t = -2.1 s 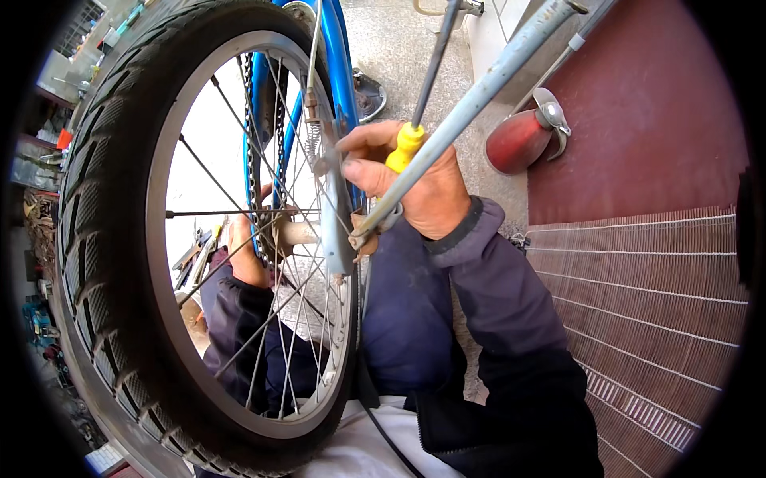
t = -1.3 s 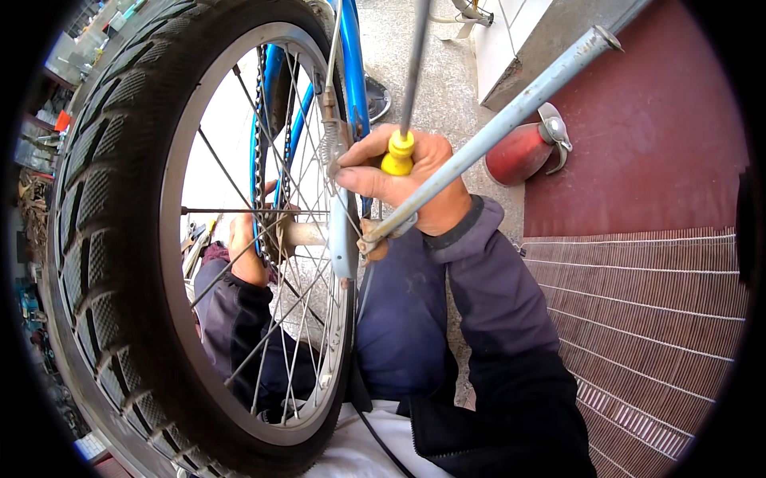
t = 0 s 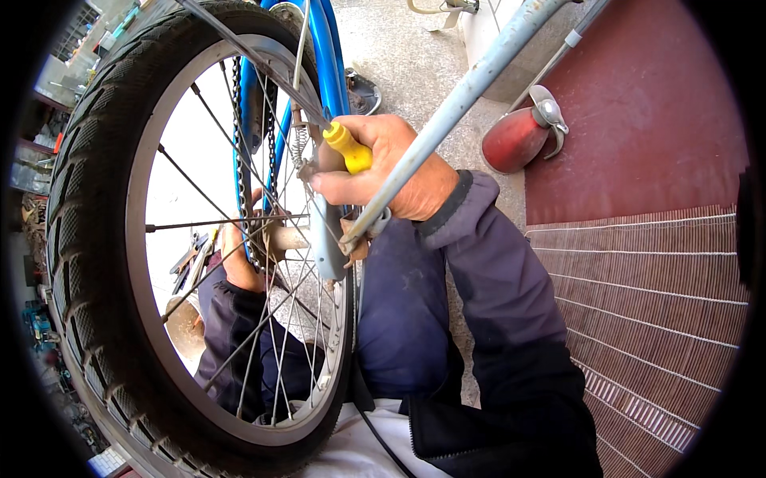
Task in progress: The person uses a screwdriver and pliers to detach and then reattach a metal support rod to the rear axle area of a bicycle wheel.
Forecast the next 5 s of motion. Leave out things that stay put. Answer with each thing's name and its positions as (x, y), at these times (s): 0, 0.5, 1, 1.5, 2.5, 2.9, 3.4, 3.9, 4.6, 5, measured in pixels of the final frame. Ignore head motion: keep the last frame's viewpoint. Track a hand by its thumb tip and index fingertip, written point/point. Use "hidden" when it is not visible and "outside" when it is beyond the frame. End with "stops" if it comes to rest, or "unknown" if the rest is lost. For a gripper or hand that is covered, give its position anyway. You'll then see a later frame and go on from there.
blue bicycle: (285, 238) (286, 236) (287, 236) (295, 234) (309, 224) (229, 229) (247, 220) (246, 230) (260, 234) (256, 235)
yellow-handled screwdriver: (335, 133) (336, 133) (332, 127) (446, 186) (500, 23) (294, 215) (278, 227) (286, 240) (306, 260) (286, 268)
left hand: (237, 215)/(258, 191) (271, 223)/(266, 192) (235, 211)/(264, 191) (242, 207)/(272, 188) (299, 271)/(312, 294) (232, 265)/(248, 284) (233, 271)/(249, 276) (241, 270)/(242, 282) (241, 276)/(241, 284) (241, 278)/(241, 284)
right hand: (318, 188)/(330, 172) (320, 187)/(328, 172) (317, 163)/(325, 175) (414, 207)/(386, 183) (392, 206)/(369, 201) (257, 222)/(253, 215) (262, 232)/(257, 219) (281, 233)/(279, 209) (313, 241)/(307, 220) (294, 245)/(286, 223)

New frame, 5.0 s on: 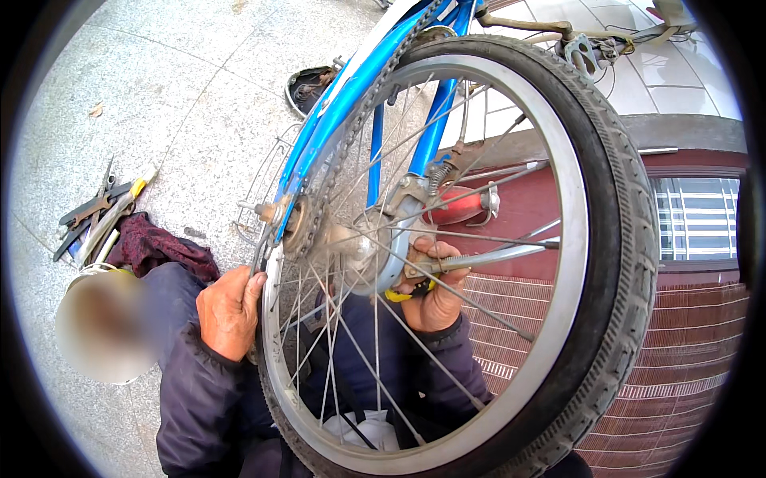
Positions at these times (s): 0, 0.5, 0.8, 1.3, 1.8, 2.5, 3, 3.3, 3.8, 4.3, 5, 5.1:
blue bicycle: (353, 243) (336, 236) (353, 207) (385, 232) (388, 243) (429, 253) (384, 242) (373, 245) (380, 244) (366, 246) (358, 245) (358, 244)
yellow-handled screwdriver: (425, 287) (397, 289) (445, 258) (445, 261) (452, 263) (454, 240) (458, 183) (451, 184) (451, 191) (443, 194) stops
left hand: (261, 280)/(251, 286) (323, 346)/(332, 315) (432, 328)/(390, 250) (456, 299)/(414, 253) (479, 312)/(431, 225) (479, 310)/(422, 263) (460, 301)/(425, 261) (349, 253)/(350, 214) (426, 273)/(404, 175) (398, 228)/(397, 172) (403, 218)/(400, 171) (404, 217)/(402, 172)
right hand: (467, 273)/(433, 249) (439, 261)/(410, 239) (430, 264)/(403, 238) (427, 267)/(408, 244) (434, 269)/(413, 245) (439, 229)/(419, 221) (427, 191)/(412, 195) (428, 189)/(411, 199) (429, 187)/(410, 201) (430, 173)/(407, 197) stops

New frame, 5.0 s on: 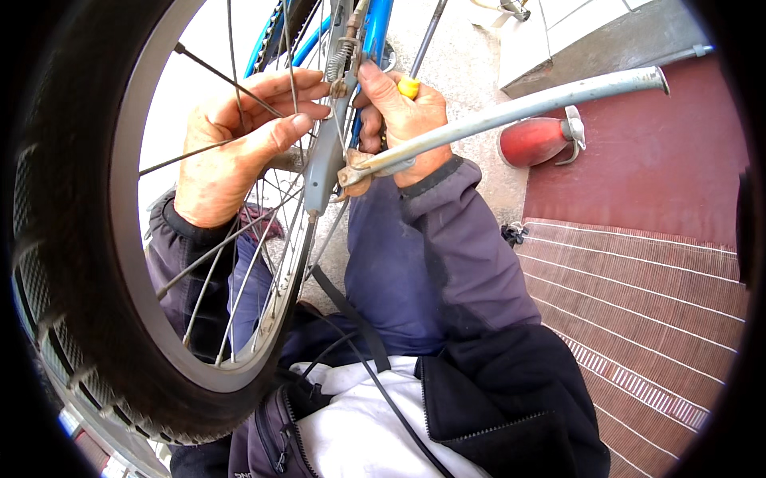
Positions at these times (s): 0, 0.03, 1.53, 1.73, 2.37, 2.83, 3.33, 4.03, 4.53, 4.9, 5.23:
yellow-handled screwdriver: (408, 88) (409, 87) (442, 187) (429, 203) (453, 177) hidden hidden (408, 211) (408, 211) hidden hidden
orange and purple pliers: hidden hidden hidden hidden hidden hidden hidden (401, 233) (401, 236) (419, 228) (437, 219)
left hand: (301, 119)/(312, 77) (304, 119)/(315, 78) (291, 124)/(305, 87) (295, 123)/(300, 72) (294, 118)/(313, 84) (300, 118)/(316, 83) (299, 117)/(318, 84) (296, 116)/(311, 86) (299, 117)/(316, 87) (304, 118)/(318, 89) (308, 120)/(322, 92)
right hand: (366, 65)/(364, 103) (367, 65)/(365, 103) (431, 192)/(423, 180) (421, 207)/(421, 190) (441, 178)/(440, 169) (418, 230)/(421, 226) (354, 294)/(349, 284) (392, 271)/(388, 258) (407, 262)/(418, 243) (410, 265)/(424, 251) (424, 251)/(434, 246)

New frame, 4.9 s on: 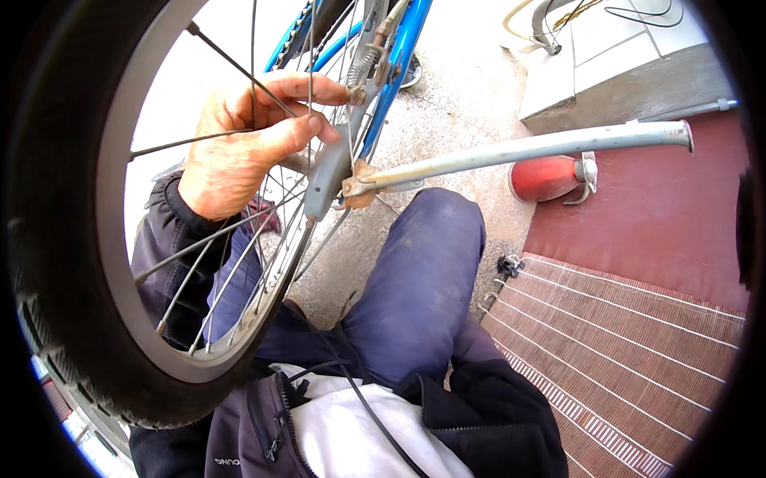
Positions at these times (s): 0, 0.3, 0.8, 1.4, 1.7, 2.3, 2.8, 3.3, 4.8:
orange and purple pliers: (418, 247) (437, 241) (466, 232) (466, 191) (477, 147) (464, 137) stops
right hand: (403, 282)/(419, 271) (419, 271)/(430, 267) (457, 246)/(463, 245) (474, 222)/(469, 190) (501, 176)/(499, 139) (486, 165)/(492, 133) (484, 165)/(492, 128) (472, 164)/(503, 109) (468, 158)/(485, 120)

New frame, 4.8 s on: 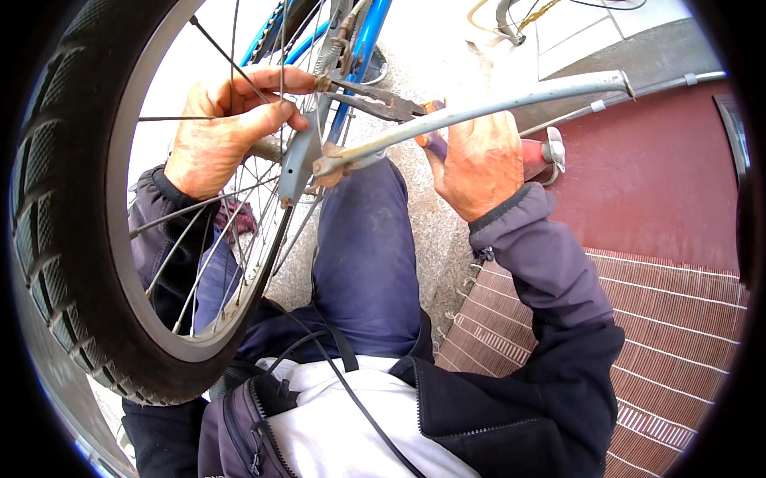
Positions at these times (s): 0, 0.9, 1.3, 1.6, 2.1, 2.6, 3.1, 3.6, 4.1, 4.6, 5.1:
orange and purple pliers: (426, 123) (393, 162) (402, 153) (409, 147) (413, 147) (421, 141) (419, 140) (421, 138) (428, 135) stops
right hand: (429, 138)/(441, 101) (406, 186)/(388, 182) (414, 181)/(394, 174) (421, 170)/(400, 168) (424, 173)/(409, 178) (435, 166)/(415, 162) (432, 162)/(410, 158) (431, 165)/(411, 154) (440, 176)/(431, 160) (461, 170)/(417, 154) (451, 182)/(413, 152)

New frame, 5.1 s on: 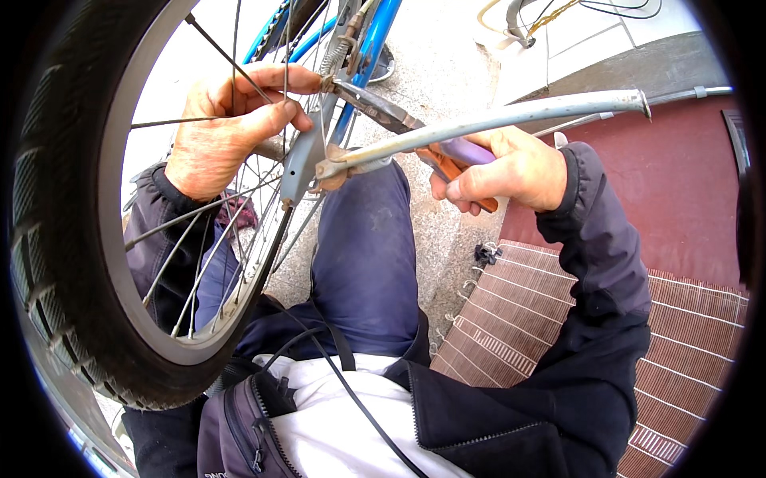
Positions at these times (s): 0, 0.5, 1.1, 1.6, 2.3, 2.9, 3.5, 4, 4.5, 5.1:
orange and purple pliers: (431, 141) (431, 141) (427, 148) (433, 190) (415, 138) (418, 134) (409, 148) (416, 144) (415, 144) (406, 155)
right hand: (455, 192)/(418, 158) (450, 186)/(412, 154) (428, 180)/(403, 163) (421, 247)/(398, 177) (442, 159)/(439, 107) (447, 162)/(443, 104) (434, 179)/(433, 119) (445, 174)/(446, 113) (437, 172)/(442, 114) (431, 188)/(419, 121)

